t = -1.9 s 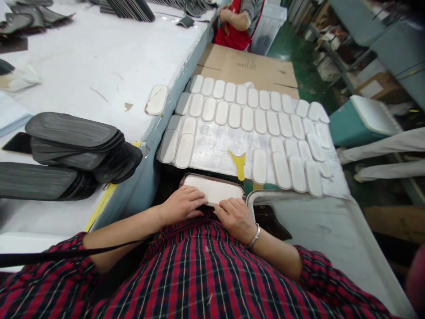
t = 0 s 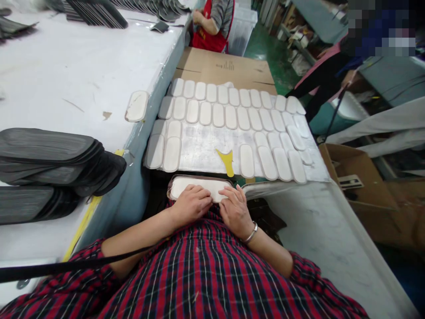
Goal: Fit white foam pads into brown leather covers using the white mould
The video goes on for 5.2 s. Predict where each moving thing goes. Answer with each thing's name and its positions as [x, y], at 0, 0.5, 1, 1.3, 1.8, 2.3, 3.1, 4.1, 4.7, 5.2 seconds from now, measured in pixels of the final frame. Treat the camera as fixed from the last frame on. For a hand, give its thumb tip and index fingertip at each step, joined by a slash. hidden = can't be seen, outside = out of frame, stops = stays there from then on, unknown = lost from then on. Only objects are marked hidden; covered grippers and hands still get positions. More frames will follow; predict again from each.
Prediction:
left hand: [211, 205]/[210, 203] [195, 186]/[197, 168] [177, 200]/[178, 195] [176, 196]/[177, 192] [206, 187]/[209, 174] [206, 177]/[208, 173] [214, 175]/[211, 177] [214, 172]/[212, 178] [208, 176]/[205, 179] [207, 177]/[204, 179]
right hand: [224, 204]/[219, 206] [222, 201]/[220, 193] [186, 200]/[189, 202] [186, 198]/[186, 193] [226, 181]/[224, 176] [225, 180]/[223, 180] [227, 176]/[226, 179] [223, 174]/[224, 178] [219, 176]/[219, 180] [220, 175]/[220, 179]

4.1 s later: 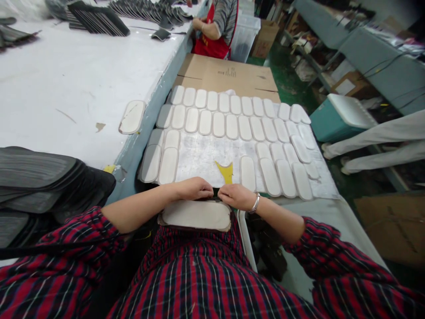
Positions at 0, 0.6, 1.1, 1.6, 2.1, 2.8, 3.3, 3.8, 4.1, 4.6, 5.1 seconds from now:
left hand: [211, 195]/[208, 201] [203, 199]/[201, 201] [202, 200]/[199, 202] [199, 222]/[206, 198] [200, 217]/[206, 201] [207, 233]/[211, 218] [206, 234]/[210, 218] [206, 235]/[210, 220] [206, 232]/[211, 217] [166, 209]/[165, 194] [168, 238]/[161, 194]
right hand: [220, 196]/[222, 200] [215, 199]/[216, 202] [217, 198]/[216, 202] [217, 199]/[216, 204] [205, 198]/[207, 208] unknown

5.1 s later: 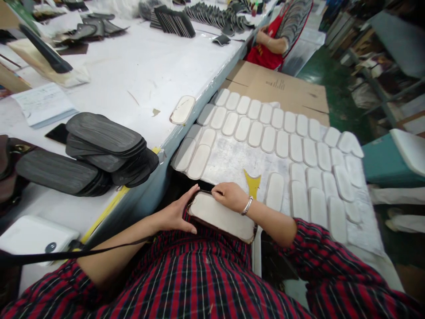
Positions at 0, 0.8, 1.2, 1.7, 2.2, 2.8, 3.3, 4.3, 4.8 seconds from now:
left hand: [196, 228]/[197, 186] [204, 217]/[197, 187] [204, 215]/[196, 186] [205, 217]/[197, 187] [200, 221]/[195, 190] [199, 216]/[194, 193] [202, 222]/[195, 194] [235, 211]/[239, 199] [236, 204]/[237, 207]
right hand: [214, 193]/[213, 198] [218, 190]/[217, 194] [216, 184]/[209, 189] [214, 189]/[204, 189] [217, 202]/[212, 192] [207, 227]/[218, 196] [204, 228]/[216, 202] [247, 212]/[244, 207] [234, 238]/[247, 203]

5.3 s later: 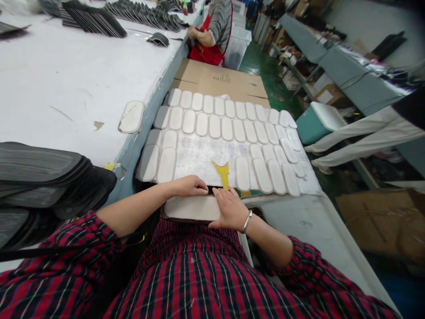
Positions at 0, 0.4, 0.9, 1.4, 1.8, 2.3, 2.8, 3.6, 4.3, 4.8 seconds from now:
left hand: [206, 197]/[208, 195] [202, 209]/[206, 195] [203, 211]/[208, 197] [204, 221]/[209, 210] [208, 223]/[212, 212] [208, 220]/[213, 212] [208, 220]/[213, 212] [147, 186]/[153, 181] [168, 202]/[173, 191] [162, 197]/[172, 191]
right hand: [208, 226]/[212, 190] [210, 227]/[211, 195] [210, 229]/[211, 196] [216, 196]/[211, 189] [208, 192]/[199, 199] [208, 192]/[202, 196] [216, 194]/[206, 194] [246, 198]/[236, 203] [222, 185]/[228, 177] [219, 185]/[224, 172]

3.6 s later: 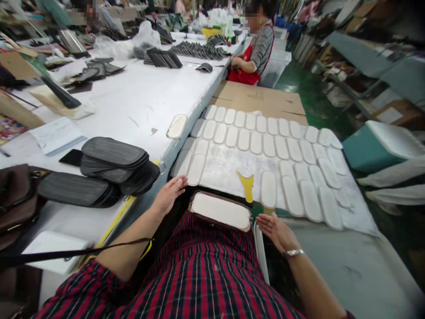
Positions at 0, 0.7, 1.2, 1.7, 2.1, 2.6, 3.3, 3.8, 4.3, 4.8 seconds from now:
yellow forked plastic tool: [248, 185] [248, 183] [246, 181] [240, 180] [234, 179] [209, 193] [208, 193] [215, 198] [248, 192] [256, 217]
white oval foam pad: [268, 189] [268, 189] [268, 189] [255, 187] [243, 186] [248, 181] stops
left hand: [185, 181]/[188, 178] [197, 198]/[202, 191] [193, 193]/[200, 191] [191, 190]/[200, 190] [188, 186]/[202, 189] [191, 183]/[201, 187] [189, 194]/[196, 195] [193, 198]/[199, 191] [196, 194]/[201, 192] [199, 195]/[200, 192]
right hand: [271, 213]/[260, 216] [246, 196]/[253, 189] [242, 196]/[249, 184] unknown

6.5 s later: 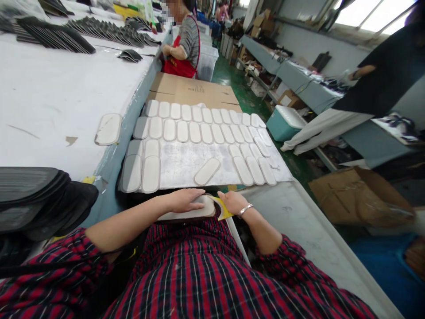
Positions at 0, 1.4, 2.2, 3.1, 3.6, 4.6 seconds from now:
yellow forked plastic tool: [224, 208] [218, 207] [218, 206] [232, 192] [230, 233] [239, 202]
left hand: [205, 208]/[207, 194] [214, 225]/[211, 187] [213, 224]/[211, 186] [206, 221]/[200, 190] [210, 218]/[209, 192] [212, 219]/[215, 195]
right hand: [218, 197]/[223, 200] [217, 191]/[223, 201] [218, 191]/[222, 201] [232, 179]/[229, 186] [230, 230]/[224, 225] [238, 203]/[238, 199]

